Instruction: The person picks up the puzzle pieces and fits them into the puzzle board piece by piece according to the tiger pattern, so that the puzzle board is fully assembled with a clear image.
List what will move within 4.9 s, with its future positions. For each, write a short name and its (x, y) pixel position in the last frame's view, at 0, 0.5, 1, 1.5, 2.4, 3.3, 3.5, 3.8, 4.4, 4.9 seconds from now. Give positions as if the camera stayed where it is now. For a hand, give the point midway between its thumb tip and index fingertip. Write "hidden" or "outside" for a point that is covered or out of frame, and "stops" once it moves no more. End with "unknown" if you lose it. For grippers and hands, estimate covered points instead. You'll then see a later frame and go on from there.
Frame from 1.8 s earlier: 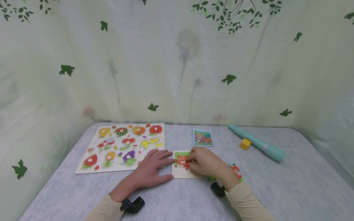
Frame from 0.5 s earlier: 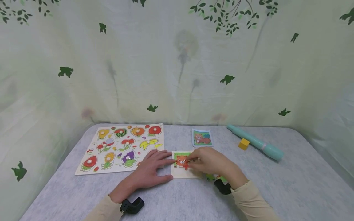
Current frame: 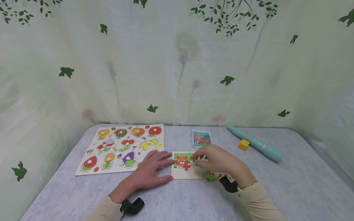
right hand: (188, 163) (195, 160) (200, 160) (207, 158) (218, 162) (220, 165) (220, 165) (221, 165) (221, 165) (223, 167)

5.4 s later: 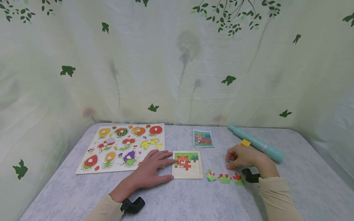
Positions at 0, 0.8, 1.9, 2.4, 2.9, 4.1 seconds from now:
orange tiger-body puzzle piece: (228, 166) (226, 165) (224, 162) (221, 163) (216, 160) (211, 162)
right hand: (223, 166) (221, 163) (219, 165) (215, 164) (211, 161) (205, 163)

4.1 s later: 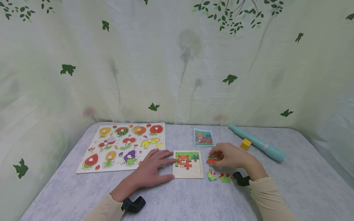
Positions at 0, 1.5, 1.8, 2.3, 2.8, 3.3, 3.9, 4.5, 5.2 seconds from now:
orange tiger-body puzzle piece: (212, 161) (196, 163) stops
right hand: (205, 162) (189, 164) (188, 165) (188, 165) (188, 165) (189, 164) (190, 164) (194, 161) (199, 162)

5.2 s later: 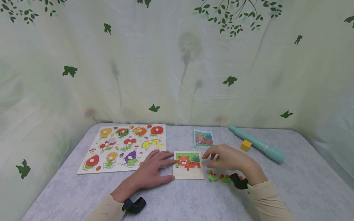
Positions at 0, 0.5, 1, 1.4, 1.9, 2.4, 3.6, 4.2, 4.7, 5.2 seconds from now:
green corner puzzle piece: (212, 176) (212, 176) (212, 176) (212, 177) (211, 176) (209, 175) (206, 173) (201, 172) stops
right hand: (200, 163) (204, 170) (207, 174) (207, 174) (208, 173) (206, 172) (202, 170) (197, 169) stops

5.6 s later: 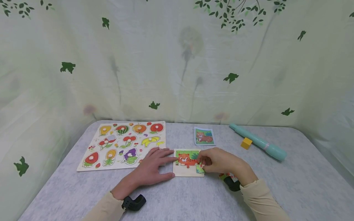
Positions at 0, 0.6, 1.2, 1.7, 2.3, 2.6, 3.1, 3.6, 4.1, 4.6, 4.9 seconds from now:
green corner puzzle piece: (200, 168) (200, 168) (199, 168) (195, 168) (186, 169) (183, 169) (179, 169) stops
right hand: (196, 166) (196, 167) (195, 166) (190, 166) (182, 166) (179, 167) (176, 167) (175, 169) (180, 169) (188, 168) (193, 167)

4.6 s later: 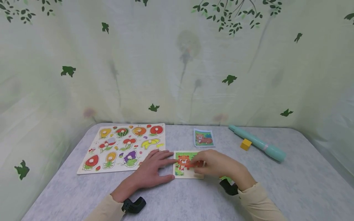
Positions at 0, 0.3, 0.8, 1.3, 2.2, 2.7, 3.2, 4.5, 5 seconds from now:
green edge puzzle piece with orange paws: (225, 179) (225, 179) (225, 179) (225, 179) (225, 179) (226, 180) (225, 178) (222, 174) (213, 167)
right hand: (187, 169) (193, 169) (202, 167) (208, 171) (210, 175) (211, 176) (210, 175) (211, 172) (205, 169)

